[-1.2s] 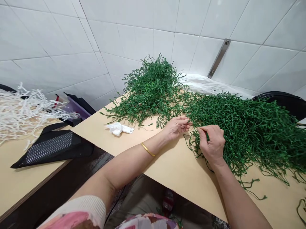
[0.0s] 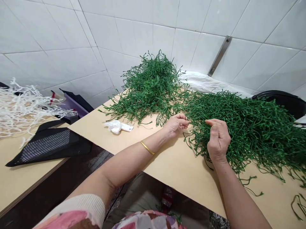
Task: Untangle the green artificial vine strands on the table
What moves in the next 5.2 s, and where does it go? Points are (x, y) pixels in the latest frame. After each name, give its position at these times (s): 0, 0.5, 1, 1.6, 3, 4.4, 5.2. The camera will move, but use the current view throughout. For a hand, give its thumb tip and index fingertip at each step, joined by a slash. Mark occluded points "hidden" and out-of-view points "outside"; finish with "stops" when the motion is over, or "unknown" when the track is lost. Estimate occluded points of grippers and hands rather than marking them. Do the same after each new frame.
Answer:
green artificial vine strand: (196, 123) (191, 127) (192, 128) (190, 125) (191, 127) (194, 130) (189, 129)
left hand: (190, 123)/(185, 120) (194, 125)/(188, 122) (191, 118)/(191, 124) (189, 119)/(191, 121) (191, 122)/(189, 120) (193, 127)/(191, 125) (191, 124)/(188, 123)
right hand: (215, 127)/(205, 124) (194, 129)/(192, 127) (194, 129)/(193, 131) (192, 129)/(193, 133) (193, 130)/(193, 129) (194, 130)/(192, 129) (193, 135)/(187, 135)

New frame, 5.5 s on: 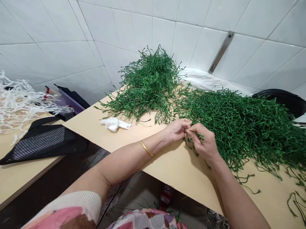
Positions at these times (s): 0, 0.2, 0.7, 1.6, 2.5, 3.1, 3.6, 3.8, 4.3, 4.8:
green artificial vine strand: (190, 128) (191, 130) (187, 126) (196, 125) stops
left hand: (192, 127)/(189, 123) (192, 123)/(187, 121) (185, 115)/(183, 114) (192, 124)/(190, 122) (190, 123)/(190, 122) (193, 126)/(192, 124) (194, 123)/(194, 124) (196, 123)/(194, 125) (193, 123)/(195, 124) (193, 126)/(194, 126)
right hand: (191, 132)/(188, 134) (190, 136)/(189, 139) (192, 136)/(184, 133) (198, 124)/(198, 126) (201, 122)/(198, 126) (195, 125)/(197, 125) (200, 124)/(200, 125) (198, 126)/(198, 127) (200, 123)/(200, 124) (197, 125)/(199, 125)

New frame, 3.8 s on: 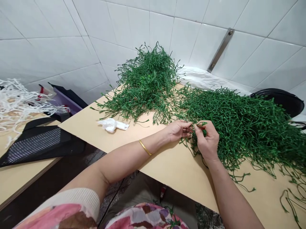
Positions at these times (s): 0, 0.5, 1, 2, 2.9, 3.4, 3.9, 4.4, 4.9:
left hand: (194, 124)/(192, 126) (191, 124)/(193, 125) (191, 127)/(192, 127) (189, 123)/(187, 123) (193, 127)/(188, 126) (191, 126)/(190, 126) stops
right hand: (196, 127)/(195, 128) (198, 124)/(198, 125) (195, 126)/(196, 126) (201, 125)/(202, 125) (193, 127)/(193, 127) (194, 127)/(193, 128) (195, 126)/(193, 128) (208, 124)/(206, 126) (199, 127)/(199, 124)

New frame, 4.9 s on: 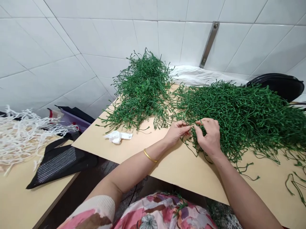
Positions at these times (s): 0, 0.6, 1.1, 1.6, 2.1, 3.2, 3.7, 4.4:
green artificial vine strand: (193, 128) (200, 124) (195, 126) (195, 127) (196, 125) (192, 122) (189, 125) (195, 124)
left hand: (194, 128)/(189, 128) (198, 123)/(196, 124) (195, 127)/(191, 126) unknown
right hand: (196, 126)/(196, 123) (203, 124)/(200, 126) (200, 127)/(195, 126) (198, 127)/(195, 126) (197, 123)/(196, 126) (198, 118)/(198, 116) (191, 125)/(188, 122) (200, 116)/(200, 122)

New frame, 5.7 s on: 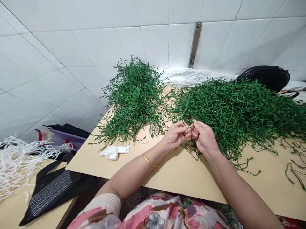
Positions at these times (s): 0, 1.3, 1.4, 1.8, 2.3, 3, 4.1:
green artificial vine strand: (191, 127) (189, 123) (188, 122) (188, 122) (178, 111) (194, 119) (189, 117)
left hand: (189, 128)/(184, 127) (187, 119)/(187, 119) unknown
right hand: (193, 119)/(194, 127) (190, 127)/(183, 129) (191, 125)/(184, 127) (190, 124)/(186, 129) (194, 133)/(192, 133) (209, 113)/(207, 109) (192, 120)/(192, 112)

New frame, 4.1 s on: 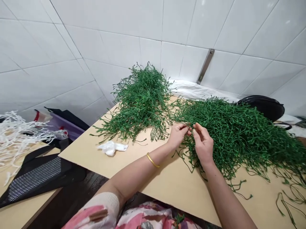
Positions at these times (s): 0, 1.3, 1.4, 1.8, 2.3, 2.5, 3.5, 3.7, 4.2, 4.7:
green artificial vine strand: (191, 128) (194, 133) (198, 132) (203, 134) (193, 136) (191, 138) (194, 138) stops
left hand: (191, 128)/(193, 128) (191, 125)/(189, 119) (196, 132)/(194, 131) (202, 138)/(197, 141) (196, 137)/(191, 136) (193, 134)/(187, 133) (193, 137)/(190, 136) (195, 137)/(194, 136) (194, 136)/(195, 134) (195, 136)/(195, 133)
right hand: (194, 131)/(194, 124) (200, 129)/(196, 131) (202, 129)/(199, 129) (205, 129)/(204, 131) (196, 134)/(193, 131) (197, 134)/(197, 128) (195, 135)/(195, 134) (195, 134)/(193, 133) (198, 134)/(200, 135) (199, 134)/(202, 135)

